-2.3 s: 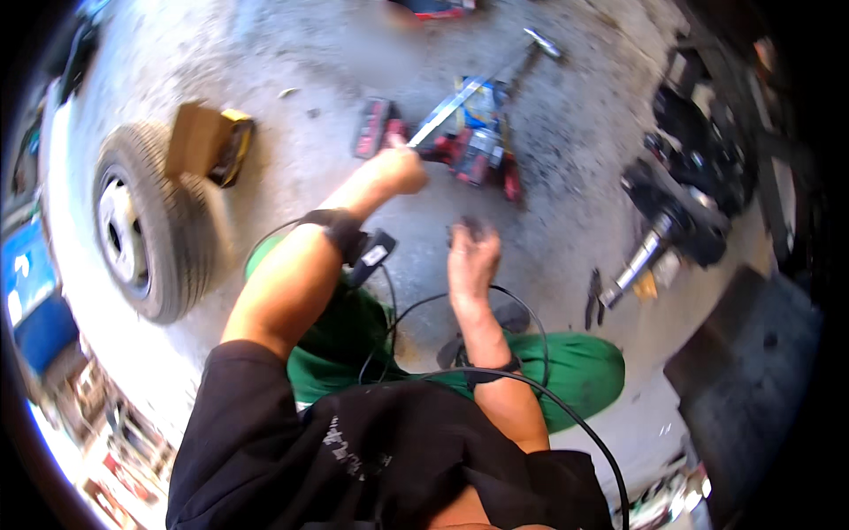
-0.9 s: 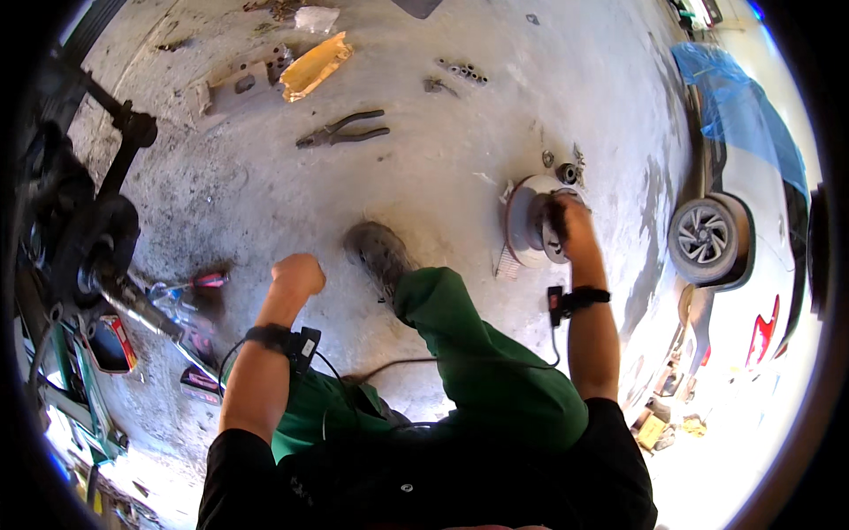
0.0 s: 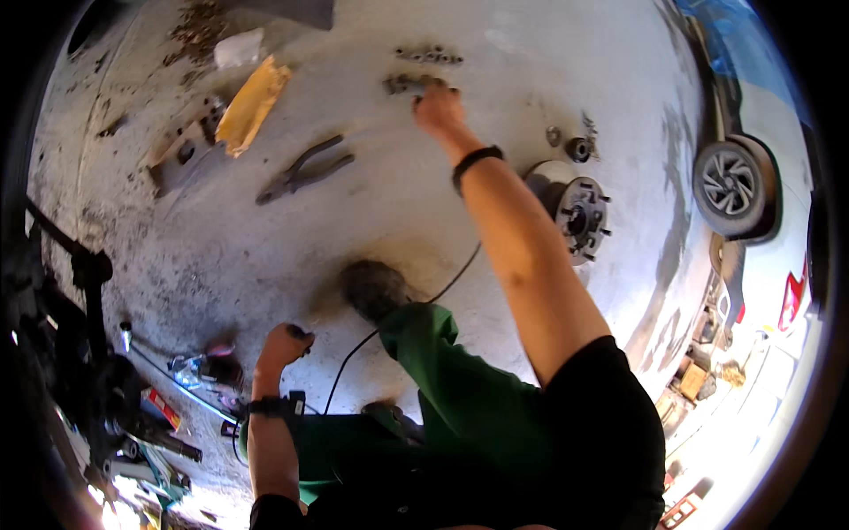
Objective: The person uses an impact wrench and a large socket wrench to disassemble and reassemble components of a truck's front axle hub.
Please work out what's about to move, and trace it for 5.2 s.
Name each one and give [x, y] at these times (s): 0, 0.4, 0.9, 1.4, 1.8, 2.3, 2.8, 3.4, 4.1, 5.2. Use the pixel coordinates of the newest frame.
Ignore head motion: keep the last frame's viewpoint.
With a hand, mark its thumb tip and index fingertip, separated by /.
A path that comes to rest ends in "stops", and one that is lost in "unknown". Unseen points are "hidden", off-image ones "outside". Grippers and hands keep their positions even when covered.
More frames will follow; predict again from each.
dark nut with cotter pin: [427, 85] [420, 116] [404, 200] [458, 232] [453, 217] [448, 214] [442, 209] [443, 203] [443, 199] [418, 196]
left hand: [313, 336]/[306, 347] [308, 341]/[301, 351] [330, 336]/[319, 341] [322, 340]/[310, 341] [316, 335]/[302, 335] [317, 329]/[301, 329] [317, 329]/[302, 327] [313, 332]/[297, 331] [312, 337]/[298, 334] [309, 352]/[305, 351]
right hand: [424, 97]/[433, 85] [408, 121]/[410, 119] [419, 183]/[412, 175] [456, 215]/[458, 213] [446, 215]/[449, 218] [439, 217]/[446, 215] [439, 206]/[444, 203] [435, 204]/[445, 200] [441, 196]/[448, 193] [423, 185]/[431, 179]

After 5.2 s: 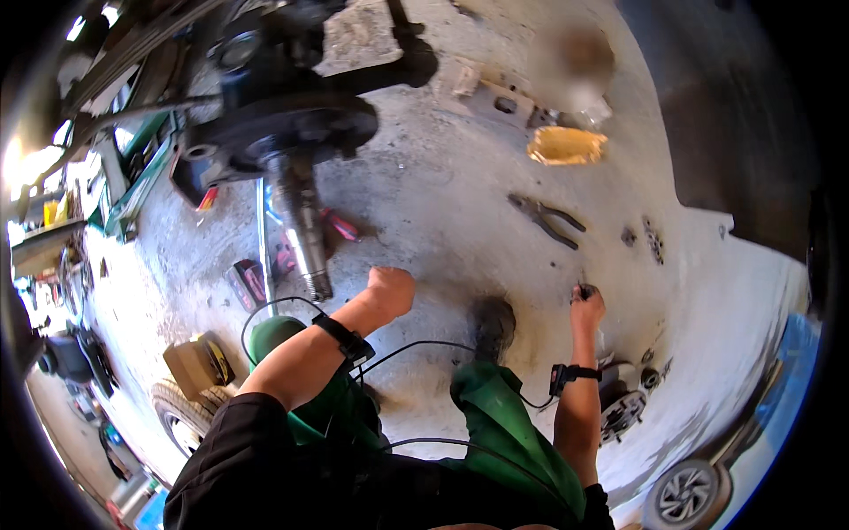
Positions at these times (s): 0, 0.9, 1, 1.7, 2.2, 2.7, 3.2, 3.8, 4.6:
dark nut with cotter pin: [584, 290] [559, 267] [531, 259] [339, 328] [315, 347] [302, 355] [310, 356] [312, 360] [276, 378]
open cardboard parts box: [199, 364] [199, 364] [199, 364] [199, 364] [199, 364] [220, 383] stops
left hand: [404, 295]/[397, 291] [398, 309]/[395, 296] [382, 315]/[380, 301] [170, 389]/[177, 377] [232, 383]/[220, 385] [246, 390]/[243, 391] [240, 380]/[236, 376] [245, 373]/[246, 370] [236, 381]/[233, 376]
right hand: [576, 286]/[581, 288] [544, 265]/[552, 263] [516, 263]/[524, 257] [338, 334]/[341, 325] [315, 349]/[317, 344] [302, 356]/[303, 352] [310, 358]/[311, 353] [312, 363]/[314, 359] [270, 376]/[278, 376]

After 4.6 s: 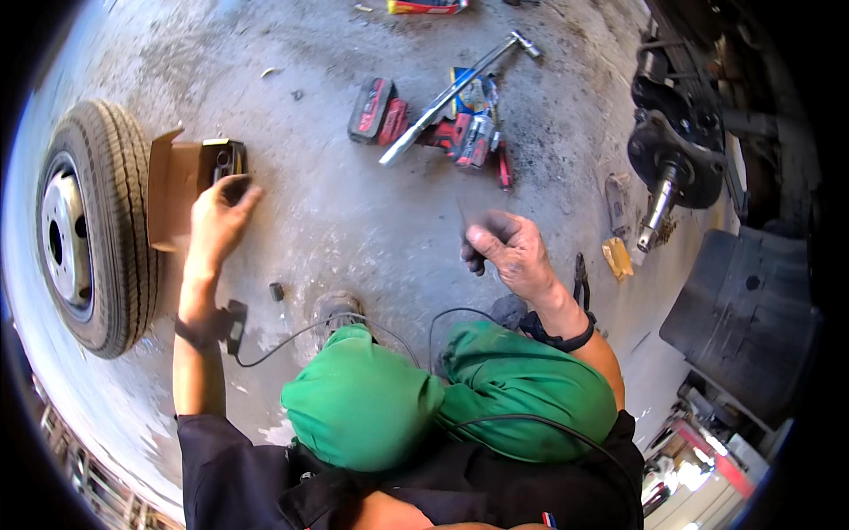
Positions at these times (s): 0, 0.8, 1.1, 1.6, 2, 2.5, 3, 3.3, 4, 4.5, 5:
dark nut with cotter pin: [471, 238] [727, 247] [756, 199] [745, 179] stops
small metal nut: [243, 187] [747, 127] [753, 121] [737, 119] [735, 120] [738, 124] [741, 126] [737, 124] [738, 124] [740, 119] [734, 125]
left hand: [261, 191]/[249, 180] [753, 141]/[737, 130] [759, 122]/[749, 107] [739, 115]/[735, 108] [733, 113]/[735, 110] [733, 120]/[739, 122] [734, 118]/[741, 123] [734, 112]/[738, 114] [735, 115]/[741, 117] [733, 110]/[740, 109] [732, 121]/[733, 113]
right hand: [474, 231]/[468, 238] [736, 244]/[726, 238] [769, 196]/[757, 195] [748, 169]/[742, 171] [743, 163]/[740, 169] stops

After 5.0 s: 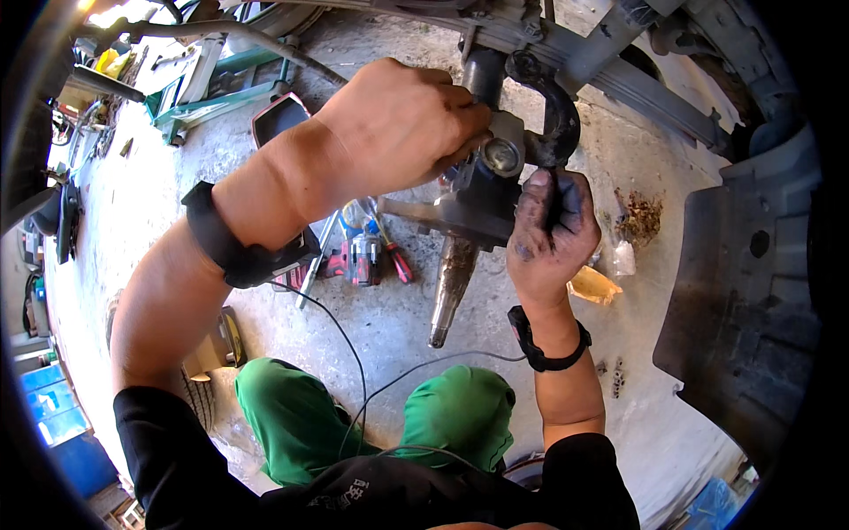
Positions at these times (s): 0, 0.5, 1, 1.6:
small metal nut: [480, 132] [482, 124] [476, 115] [476, 110]
left hand: [464, 135]/[465, 118] [470, 128]/[459, 116] [438, 100]/[420, 100] [452, 135]/[439, 126]

